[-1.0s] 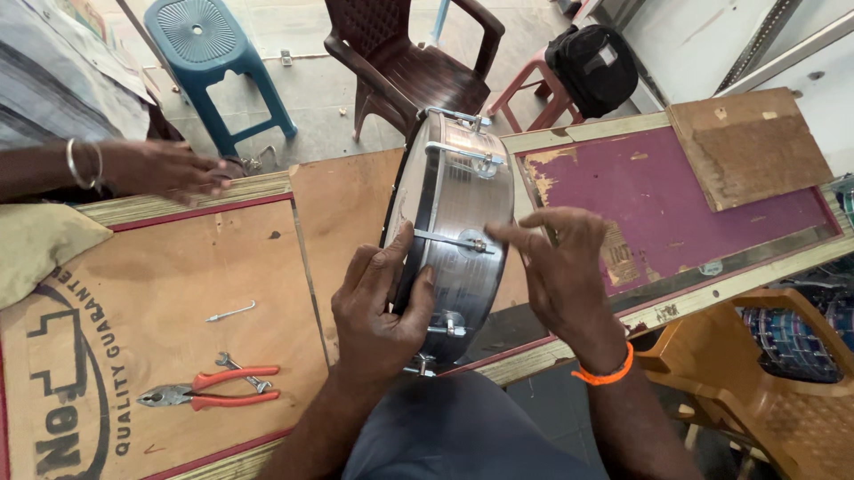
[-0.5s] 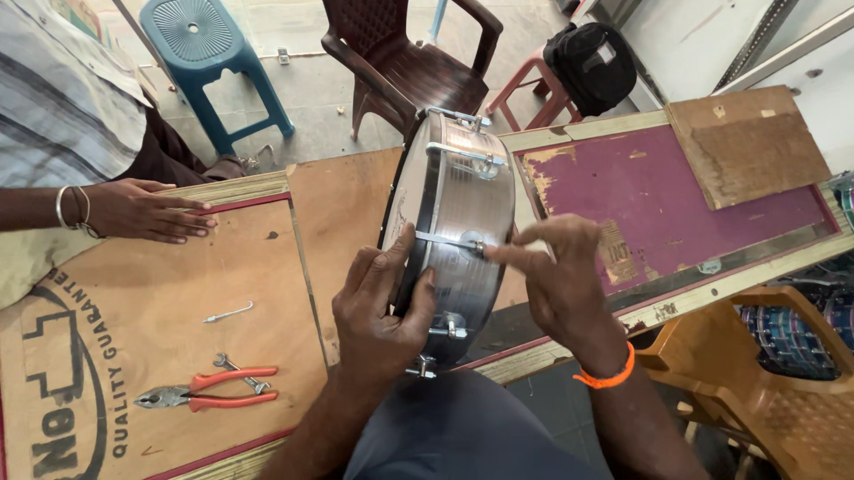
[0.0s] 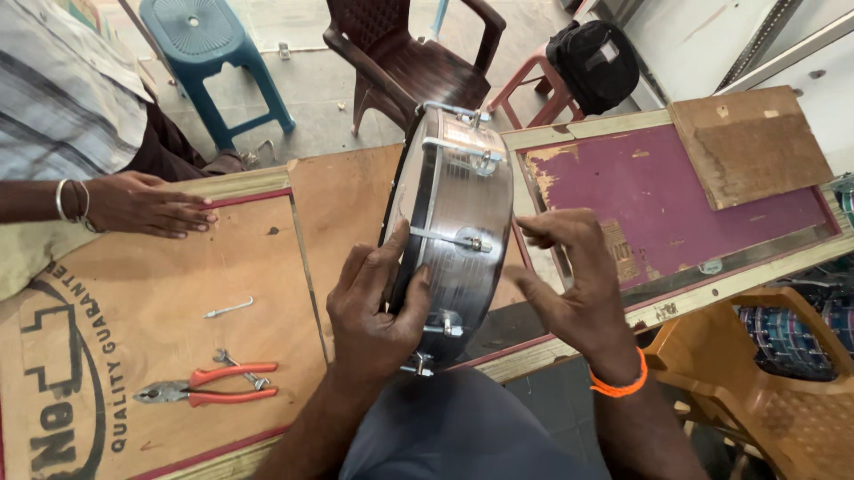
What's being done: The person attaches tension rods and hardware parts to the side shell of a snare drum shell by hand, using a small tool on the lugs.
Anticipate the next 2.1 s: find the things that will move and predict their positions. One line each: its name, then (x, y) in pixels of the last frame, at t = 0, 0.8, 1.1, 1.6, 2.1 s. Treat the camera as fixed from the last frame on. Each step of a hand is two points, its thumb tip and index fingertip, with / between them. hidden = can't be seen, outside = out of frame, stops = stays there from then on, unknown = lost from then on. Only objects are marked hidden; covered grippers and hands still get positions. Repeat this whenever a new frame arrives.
hooked tension rod with nut: (448, 237) (457, 241) (454, 242) (466, 243) (475, 244)
left hand: (419, 270)/(399, 221) (427, 273)/(409, 224) (425, 276)/(407, 226) (432, 275)/(412, 226) (429, 287)/(404, 236)
right hand: (504, 268)/(525, 222) (480, 274)/(505, 216) (489, 243)/(495, 234) (493, 277)/(505, 236) (517, 261)/(522, 249)

